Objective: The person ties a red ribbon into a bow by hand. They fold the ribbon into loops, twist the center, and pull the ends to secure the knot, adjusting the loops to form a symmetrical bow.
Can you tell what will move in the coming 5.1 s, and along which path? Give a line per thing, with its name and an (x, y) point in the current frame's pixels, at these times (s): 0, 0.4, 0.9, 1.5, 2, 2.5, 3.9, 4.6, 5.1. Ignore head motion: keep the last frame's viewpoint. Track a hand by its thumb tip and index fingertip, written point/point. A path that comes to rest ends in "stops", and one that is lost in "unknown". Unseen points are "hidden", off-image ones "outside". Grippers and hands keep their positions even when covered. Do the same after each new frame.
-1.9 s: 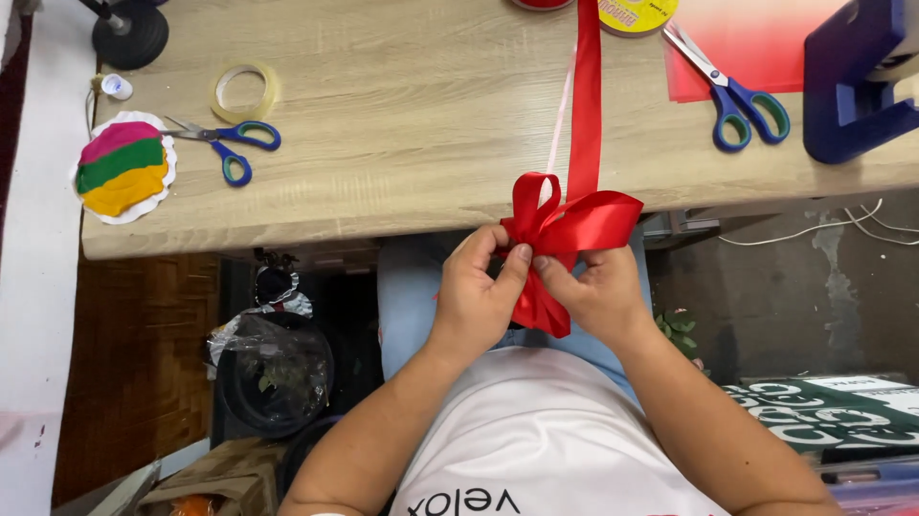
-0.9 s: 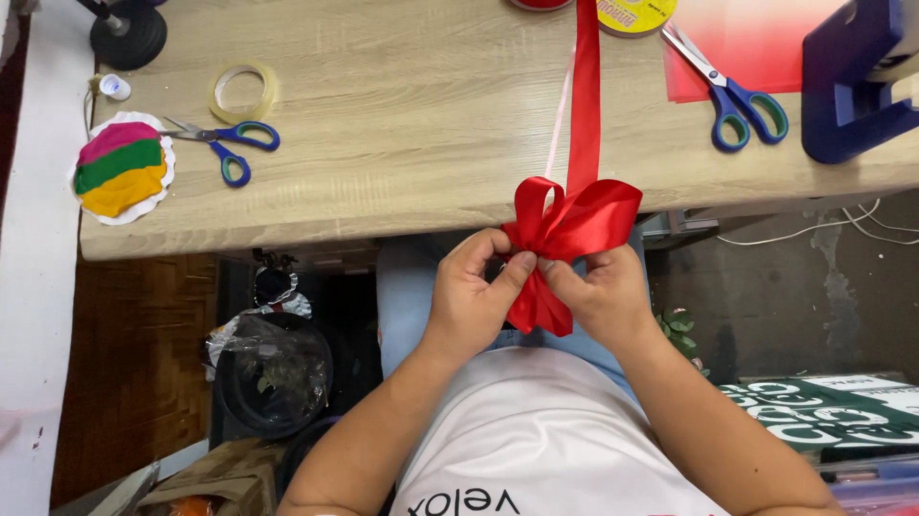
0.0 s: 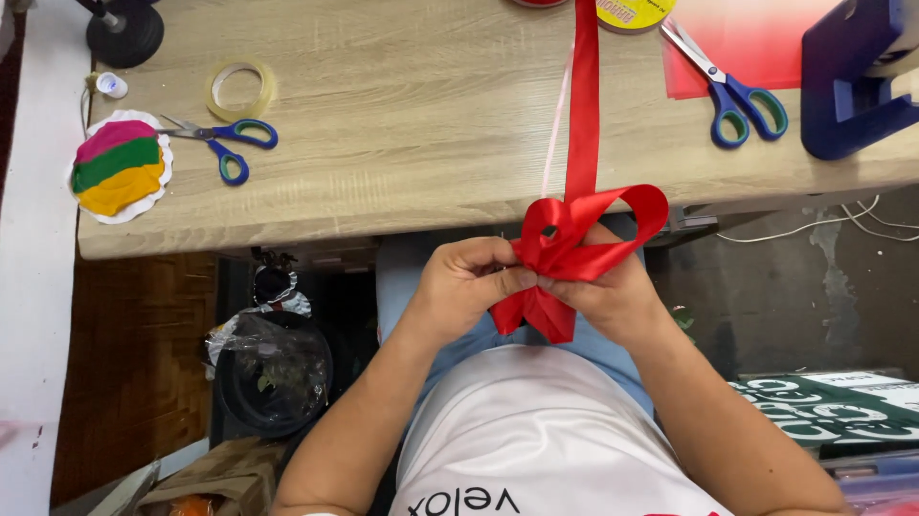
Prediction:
red satin ribbon bow: (550, 262) (548, 264) (542, 243) (540, 241) (546, 249) (528, 242) (509, 244) (489, 229) (391, 187)
left hand: (537, 278)/(532, 270) (535, 267)/(536, 267) (518, 243)/(530, 244) (527, 247)/(519, 250) (536, 257)/(531, 254) (510, 241)/(509, 248) (486, 231)/(488, 230) (469, 210)/(474, 211) (367, 178)/(374, 174)
right hand: (536, 282)/(547, 246) (534, 276)/(552, 258) (546, 261)/(545, 250) (548, 271)/(551, 254) (550, 284)/(550, 256) (562, 294)/(551, 265) (574, 272)/(561, 269) (553, 293)/(544, 278) (618, 328)/(612, 315)

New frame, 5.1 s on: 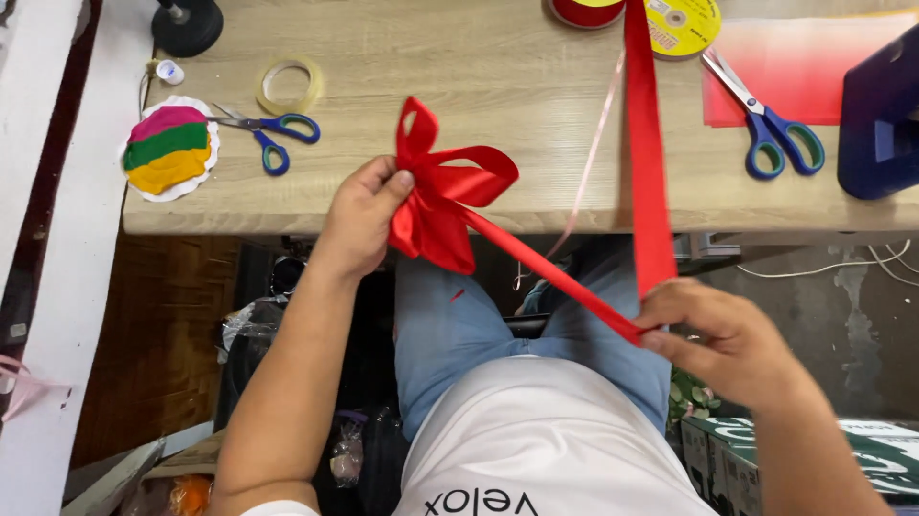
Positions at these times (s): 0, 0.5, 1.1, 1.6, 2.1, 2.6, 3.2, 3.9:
red satin ribbon bow: (434, 186) (320, 149) (348, 185) (470, 241) (462, 251) (541, 247) (533, 260) (541, 301)
left hand: (409, 176)/(416, 173) (291, 147)/(291, 132) (314, 175)/(330, 147) (455, 215)/(474, 188) (439, 225)/(462, 195) (506, 223)/(528, 207) (506, 235)/(521, 220) (525, 281)/(532, 282)
right hand: (646, 343)/(640, 330) (600, 347)/(584, 330) (674, 356)/(664, 355) (624, 256)/(604, 261) (658, 306)/(629, 330) (577, 228)/(585, 177) (573, 257)/(578, 281) (535, 290)/(534, 272)

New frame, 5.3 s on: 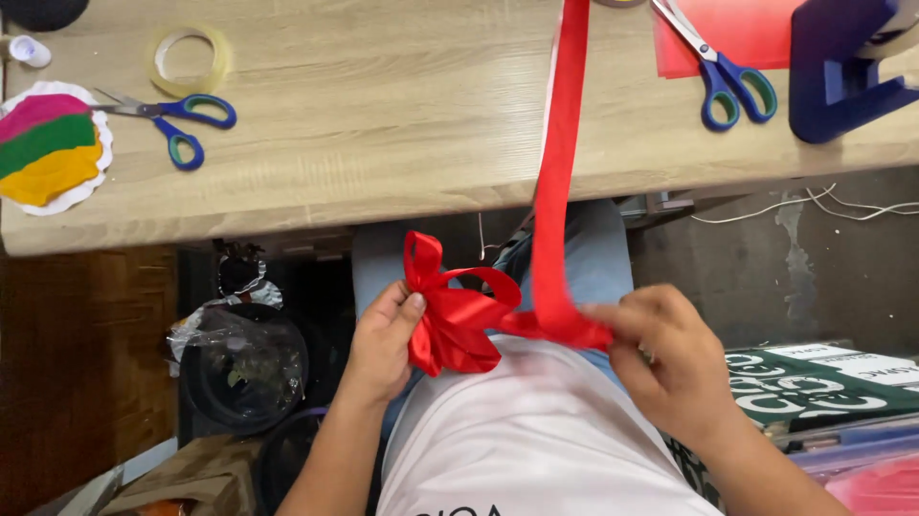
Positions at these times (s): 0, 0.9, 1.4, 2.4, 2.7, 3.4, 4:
red satin ribbon bow: (448, 307) (518, 289) (526, 290) (527, 270) (519, 251) (483, 238) (503, 243)
left hand: (422, 291)/(433, 292) (499, 273)/(501, 279) (503, 274)/(509, 274) (512, 257)/(514, 267) (499, 240)/(497, 248) (460, 217)/(463, 224) (482, 232)/(481, 240)
right hand: (617, 334)/(589, 308) (601, 279)/(596, 274) (618, 288)/(623, 265) (537, 259)/(531, 232) (528, 258)/(527, 227) (629, 258)/(616, 241) (525, 285)/(533, 243)

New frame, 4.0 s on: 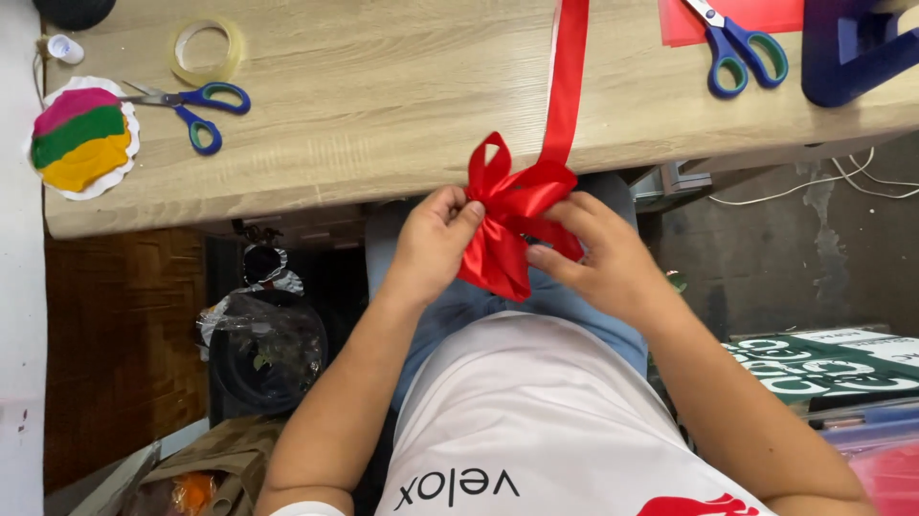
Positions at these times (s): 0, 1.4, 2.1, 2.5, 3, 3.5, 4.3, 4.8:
red satin ribbon bow: (503, 215) (517, 225) (505, 204) (498, 197) (504, 203) (516, 207) (523, 211) (525, 209)
left hand: (483, 206)/(482, 214) (502, 223)/(502, 229) (490, 207)/(492, 216) (478, 203)/(479, 212) (489, 203)/(486, 210) (498, 208)/(499, 217) (496, 215)/(497, 227) (505, 220)/(501, 227)
right hand: (523, 254)/(531, 214) (516, 231)/(524, 226) (507, 217)/(512, 212) (499, 211)/(507, 206) (499, 217)/(510, 208) (516, 222)/(522, 216) (518, 231)/(526, 229) (527, 223)/(534, 211)

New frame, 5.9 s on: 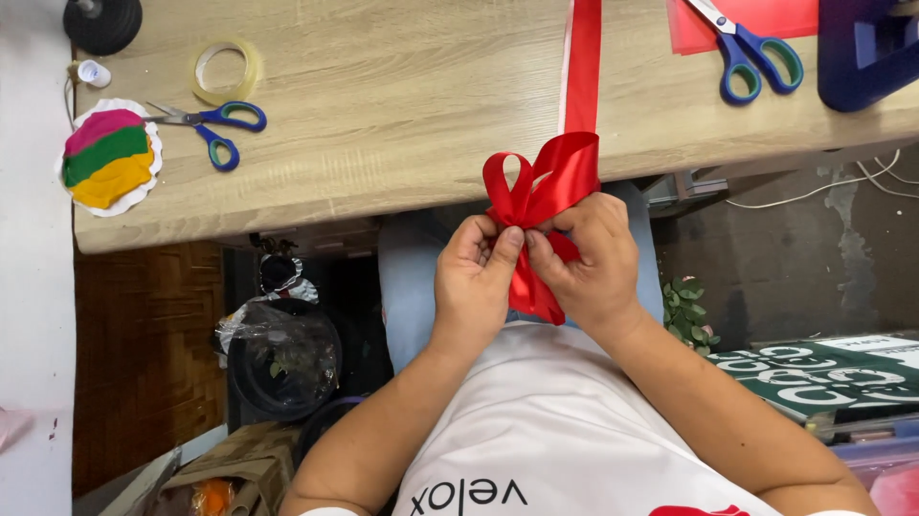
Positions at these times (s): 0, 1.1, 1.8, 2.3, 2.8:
red satin ribbon bow: (534, 219) (527, 216) (534, 226) (518, 219) (494, 221)
left hand: (513, 231)/(512, 239) (498, 218)/(507, 218) (520, 238)/(511, 239) (491, 212)/(502, 212) (459, 204)/(467, 206)
right hand: (531, 228)/(547, 230) (537, 281)/(523, 234) (542, 268)/(536, 237) (540, 263)/(531, 222) (598, 244)/(593, 243)

